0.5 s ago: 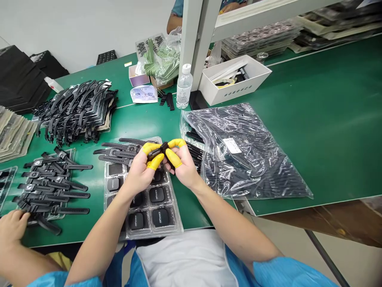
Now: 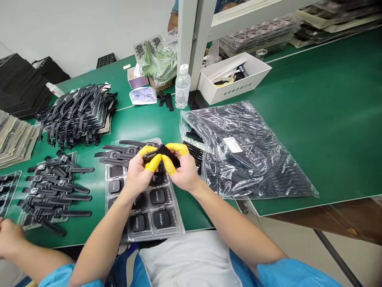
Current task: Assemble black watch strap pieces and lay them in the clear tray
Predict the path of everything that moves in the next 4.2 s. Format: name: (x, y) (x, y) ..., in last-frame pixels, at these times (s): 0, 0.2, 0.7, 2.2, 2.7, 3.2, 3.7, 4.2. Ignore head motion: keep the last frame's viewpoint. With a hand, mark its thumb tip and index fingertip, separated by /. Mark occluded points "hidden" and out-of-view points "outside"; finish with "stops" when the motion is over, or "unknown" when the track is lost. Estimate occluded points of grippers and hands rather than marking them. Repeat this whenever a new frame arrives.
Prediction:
black smartwatch body: (152, 155) (152, 154) (151, 154) (156, 160) (158, 167) (154, 169) stops
black perforated watch strap: (169, 155) (169, 154) (170, 156) (167, 152) (171, 169) (166, 176) (165, 178) (163, 178)
left hand: (162, 156)/(159, 153) (161, 156)/(158, 154) (162, 155)/(158, 154) (174, 161)/(168, 158) (174, 173)/(167, 176) (166, 180)/(161, 181) (165, 182)/(159, 183) (161, 181)/(157, 182)
right hand: (163, 158)/(165, 148) (163, 158)/(164, 148) (161, 158)/(163, 149) (170, 152)/(171, 149) (172, 160)/(171, 163) (174, 168)/(166, 166) (173, 171)/(168, 172) (173, 175)/(159, 165)

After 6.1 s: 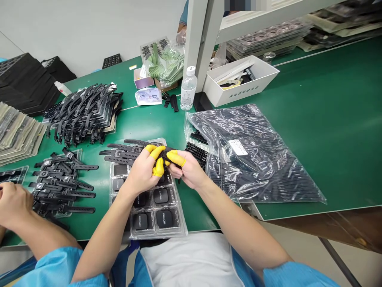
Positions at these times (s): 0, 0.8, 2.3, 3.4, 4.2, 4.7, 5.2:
black smartwatch body: (159, 157) (157, 158) (151, 151) (137, 145) (141, 147) (139, 146) (148, 150)
black perforated watch strap: (171, 162) (164, 163) (175, 170) (158, 160) (153, 173) (154, 176) (166, 174)
black buckle watch strap: hidden hidden hidden (171, 173) (173, 162) (172, 164) (168, 157)
left hand: (159, 161)/(165, 147) (157, 162)/(166, 153) (159, 154)/(154, 152) (139, 144)/(133, 145) (152, 147)/(141, 147) (149, 147)/(140, 146) (155, 152)/(155, 146)
right hand: (167, 153)/(169, 163) (166, 154)/(168, 164) (166, 162)/(163, 168) (158, 159)/(162, 175) (164, 159)/(168, 169) (169, 154)/(170, 172) (166, 160)/(166, 165)

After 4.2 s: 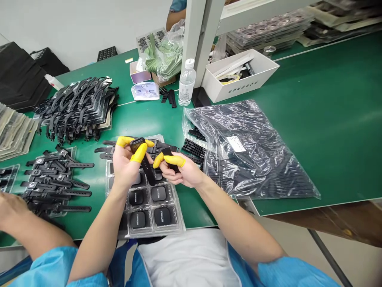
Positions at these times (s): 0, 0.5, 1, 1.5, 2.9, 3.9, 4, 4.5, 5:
black smartwatch body: (137, 144) (135, 144) (144, 148) (154, 153) (155, 151) (134, 163) stops
black perforated watch strap: (149, 173) (151, 176) (164, 174) (167, 175) hidden (107, 173) (107, 173) (107, 173) hidden
black buckle watch strap: (171, 160) (170, 161) (165, 155) (170, 158) (164, 154) (155, 169) (155, 169) (155, 169) hidden
black smartwatch body: (155, 176) (155, 176) (155, 176) (155, 176) (155, 176) (155, 176) (155, 176) (155, 176) (161, 162)
left hand: (149, 144)/(137, 144) (146, 144)/(136, 144) (152, 150)/(152, 143) (152, 156)/(162, 145) (147, 159)/(156, 139) (107, 166)/(104, 166) (107, 163)/(103, 164) (155, 179)/(152, 181) (164, 168)/(160, 165)
right hand: (161, 156)/(165, 167) (167, 152)/(168, 170) (163, 158)/(163, 163) (162, 157)/(165, 160) (159, 161)/(163, 159) (187, 140)/(186, 134) (193, 139)/(194, 132) (192, 142)/(190, 142) unknown

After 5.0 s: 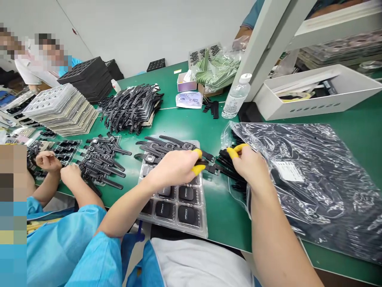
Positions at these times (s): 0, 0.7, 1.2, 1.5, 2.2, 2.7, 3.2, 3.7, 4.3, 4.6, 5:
black smartwatch body: (198, 162) (194, 148) (199, 160) (200, 160) (201, 159) (196, 153) (155, 132) (199, 157) (201, 155) (203, 157) (204, 160)
black perforated watch strap: hidden (230, 153) (203, 172) (202, 171) (206, 167) (210, 177) (180, 147) (204, 179) (205, 174) (207, 176) (195, 160)
black buckle watch strap: hidden hidden hidden hidden hidden hidden (208, 169) (213, 167) (214, 162) (216, 163) (218, 166)
left hand: (199, 168)/(195, 165) (195, 152)/(198, 145) (192, 163)/(210, 153) (192, 163)/(210, 153) (200, 164)/(208, 156) (199, 155)/(200, 150) (169, 130)/(164, 130) (194, 160)/(210, 151) (199, 159)/(211, 148) (203, 159)/(214, 151) (205, 162)/(212, 153)

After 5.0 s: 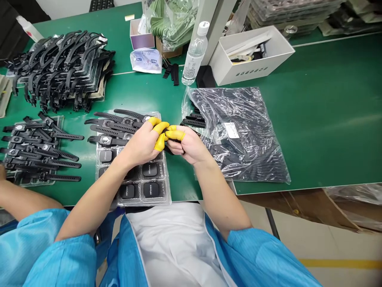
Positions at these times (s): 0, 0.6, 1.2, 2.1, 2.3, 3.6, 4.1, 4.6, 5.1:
black smartwatch body: (161, 134) (148, 121) (151, 152) (151, 152) (151, 152) (151, 152) (151, 152) (151, 152) hidden
black perforated watch strap: (149, 137) (131, 116) (136, 146) (136, 146) hidden hidden hidden hidden hidden
black buckle watch strap: (173, 139) (167, 127) (171, 158) stops
black smartwatch body: (106, 156) (106, 156) hidden (121, 141) (139, 127) (165, 129) (165, 130) (113, 109) (166, 134)
black perforated watch strap: hidden hidden hidden (185, 132) (186, 131) (178, 137) (176, 141) (146, 127) (166, 155)
black buckle watch strap: hidden hidden hidden hidden hidden hidden hidden (180, 145) (169, 144)
left hand: (163, 137)/(170, 125) (121, 128)/(130, 121) (125, 149)/(124, 147) (125, 145)/(127, 140) (146, 131)/(144, 122) (163, 136)/(173, 119) (166, 135)/(169, 123) (117, 101)/(117, 103) (157, 137)/(172, 125)
right hand: (163, 134)/(171, 137) (170, 135)/(174, 144) (182, 130)/(183, 129) (180, 128)/(182, 129) (184, 121)/(184, 124) (169, 127)/(174, 135) (169, 131)/(172, 138) (168, 135)/(173, 145) (158, 138)/(169, 147)

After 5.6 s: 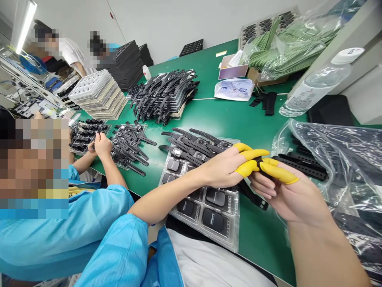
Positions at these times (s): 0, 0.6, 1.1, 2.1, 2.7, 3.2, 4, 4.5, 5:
black smartwatch body: (254, 162) (252, 164) (253, 161) (246, 158) (260, 157) (249, 157) (249, 158) (249, 160) (252, 150)
black perforated watch strap: (246, 190) (252, 194) (254, 194) (252, 187) hidden hidden hidden hidden hidden
black buckle watch strap: (269, 171) (270, 176) (274, 173) (266, 172) (281, 172) (273, 171) (273, 172) (271, 173) (273, 165)
left hand: (251, 165)/(271, 157) (252, 174)/(261, 163) (251, 169)/(265, 158) (242, 168)/(256, 157) (257, 162)/(276, 154) (246, 165)/(264, 154) (248, 163)/(265, 155) (244, 166)/(261, 157) (236, 152)/(263, 135)
right hand: (258, 162)/(266, 177) (257, 162)/(270, 179) (264, 162)/(269, 175) (255, 164)/(261, 168) (270, 160)/(271, 165) (261, 162)/(265, 165) (262, 160)/(265, 165) (258, 163)/(265, 167) (257, 161)/(252, 160)

